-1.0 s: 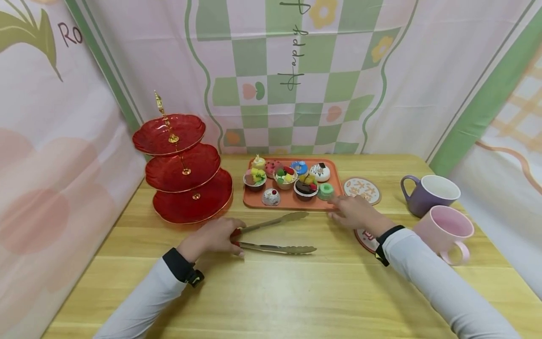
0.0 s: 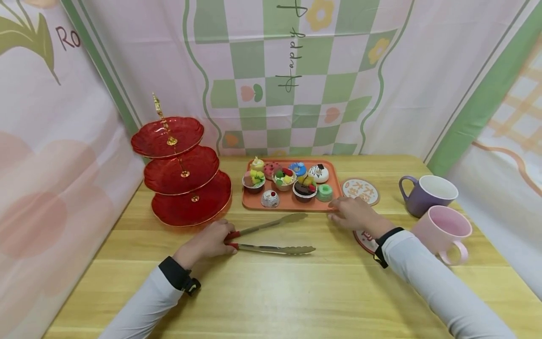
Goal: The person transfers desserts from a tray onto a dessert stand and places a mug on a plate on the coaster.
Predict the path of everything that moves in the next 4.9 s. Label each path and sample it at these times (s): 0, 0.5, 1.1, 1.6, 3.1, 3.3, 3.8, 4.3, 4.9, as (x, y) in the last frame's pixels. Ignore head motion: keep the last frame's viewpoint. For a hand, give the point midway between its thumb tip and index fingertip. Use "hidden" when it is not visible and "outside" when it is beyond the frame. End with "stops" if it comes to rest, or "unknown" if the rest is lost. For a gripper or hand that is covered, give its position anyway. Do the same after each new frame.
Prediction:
metal tongs with red handle: (263, 248) (266, 246) (267, 242) (268, 237) (260, 222) (263, 221) (270, 216) stops
left hand: (243, 246) (247, 242) (249, 241) (251, 239) (242, 231) (246, 230) (253, 225) stops
right hand: (339, 212) (343, 206) (351, 203) stops

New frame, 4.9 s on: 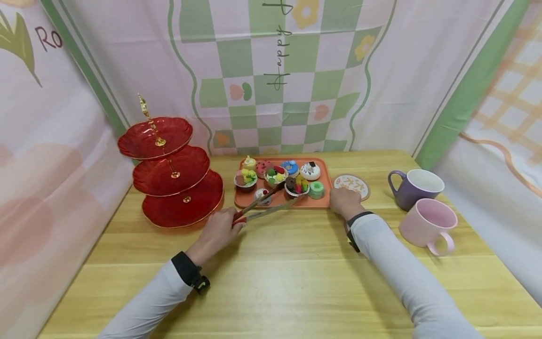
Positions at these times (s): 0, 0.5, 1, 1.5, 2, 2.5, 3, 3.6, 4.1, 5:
metal tongs with red handle: (265, 212) (265, 215) (257, 217) (238, 212) (219, 209) (208, 207) (201, 208) (195, 208) (190, 208) (186, 213)
white dessert bowl with dark brown, red and yellow toppings: (296, 186) (298, 191) (294, 187) (274, 176) (251, 170) (235, 168) (226, 169) (217, 172) (211, 173) (207, 179)
left hand: (249, 224) (249, 227) (241, 230) (223, 228) (205, 229) (193, 229) (187, 228) (179, 231) (174, 233) (173, 237)

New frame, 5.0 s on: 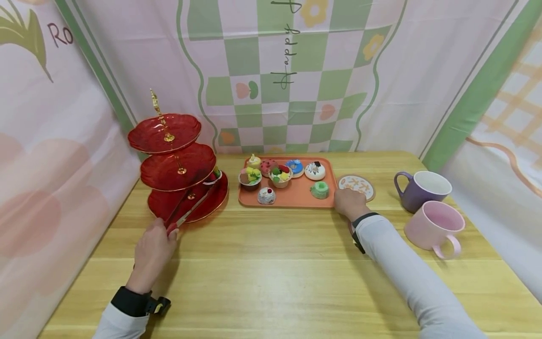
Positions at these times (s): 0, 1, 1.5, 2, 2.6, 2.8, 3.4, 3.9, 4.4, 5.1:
metal tongs with red handle: (191, 210) (191, 216) (187, 219) (184, 226) (184, 230) (192, 226) (208, 219) (222, 210) (223, 207) (225, 205)
left hand: (178, 234) (176, 240) (168, 245) (167, 250) (169, 253) (176, 248) (192, 237) (205, 229) (211, 223) (214, 222)

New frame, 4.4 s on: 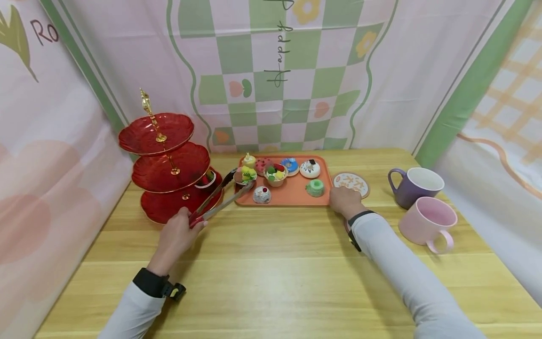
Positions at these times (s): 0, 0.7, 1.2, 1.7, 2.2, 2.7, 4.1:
metal tongs with red handle: (218, 207) (220, 205) (219, 207) (217, 205) (210, 209) (200, 212) (174, 227)
white dessert bowl with pinkish-brown, yellow and green toppings: (246, 176) (246, 175) (247, 176) (245, 174) (238, 174) (229, 178) (203, 184)
left hand: (207, 223) (209, 222) (208, 223) (205, 223) (196, 228) (184, 232) (159, 248)

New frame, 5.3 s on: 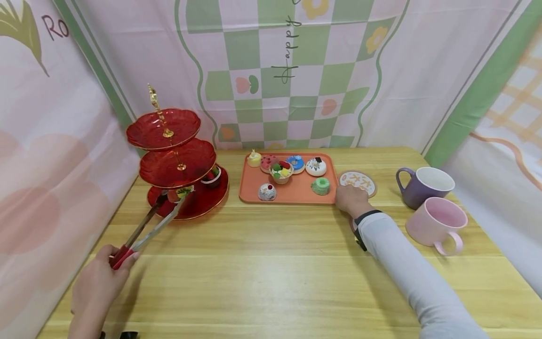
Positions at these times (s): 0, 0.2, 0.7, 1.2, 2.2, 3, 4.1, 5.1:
metal tongs with red handle: (152, 233) (152, 233) (153, 230) (152, 231) (152, 236) (176, 226) (218, 209) (243, 198)
left hand: (135, 256) (133, 257) (133, 255) (132, 256) (134, 264) (160, 250) (202, 226) (227, 213)

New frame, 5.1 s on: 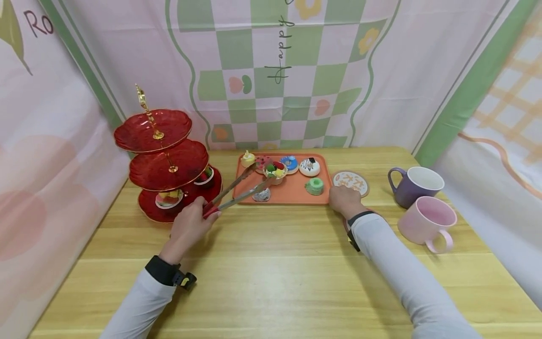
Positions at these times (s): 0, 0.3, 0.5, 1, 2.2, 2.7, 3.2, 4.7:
metal tongs with red handle: (237, 199) (242, 197) (245, 197) (249, 194) (246, 194) (240, 195) (224, 201) (182, 219)
dessert bowl with green, red and yellow toppings: (275, 171) (275, 171) (275, 172) (276, 171) (276, 167) (269, 167) (254, 169) (212, 178)
left hand: (221, 215) (225, 211) (229, 210) (235, 207) (232, 207) (223, 210) (208, 219) (167, 239)

